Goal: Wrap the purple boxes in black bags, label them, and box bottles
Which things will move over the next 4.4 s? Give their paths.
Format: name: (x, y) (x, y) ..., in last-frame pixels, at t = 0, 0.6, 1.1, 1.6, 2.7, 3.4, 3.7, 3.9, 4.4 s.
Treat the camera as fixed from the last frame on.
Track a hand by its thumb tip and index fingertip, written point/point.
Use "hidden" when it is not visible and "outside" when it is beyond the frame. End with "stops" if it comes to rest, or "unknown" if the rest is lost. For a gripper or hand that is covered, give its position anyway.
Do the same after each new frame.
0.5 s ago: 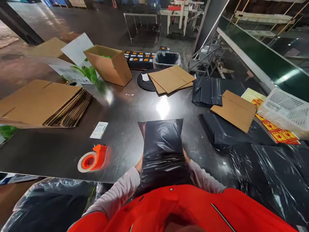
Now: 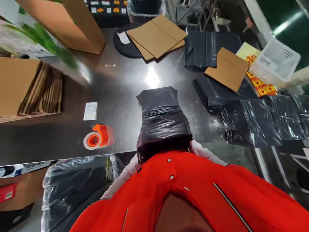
black plastic mailing bag: hidden (161, 114) (165, 117) (163, 125) (163, 113) (162, 109) (164, 109) (162, 109) (162, 112)

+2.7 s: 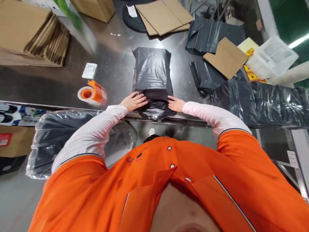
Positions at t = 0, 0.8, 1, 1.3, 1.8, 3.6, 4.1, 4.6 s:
left hand: (138, 104)/(144, 104) (133, 105)/(133, 103) (167, 93)/(168, 94) (178, 102)/(177, 102) (176, 102)/(178, 101) unknown
right hand: (171, 106)/(167, 110) (176, 103)/(174, 101) (175, 103)/(174, 102) (176, 102)/(174, 102) (180, 101)/(174, 101) (179, 105)/(176, 106) (179, 106)/(176, 107) (181, 107)/(176, 106)

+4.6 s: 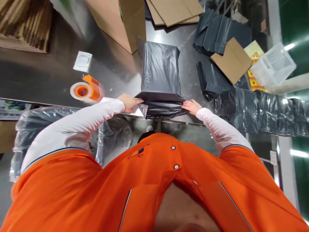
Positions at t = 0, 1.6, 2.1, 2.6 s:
black plastic mailing bag: (161, 79) (163, 77) (160, 88) (158, 100)
right hand: (186, 110)/(180, 108) (162, 47)/(167, 53) unknown

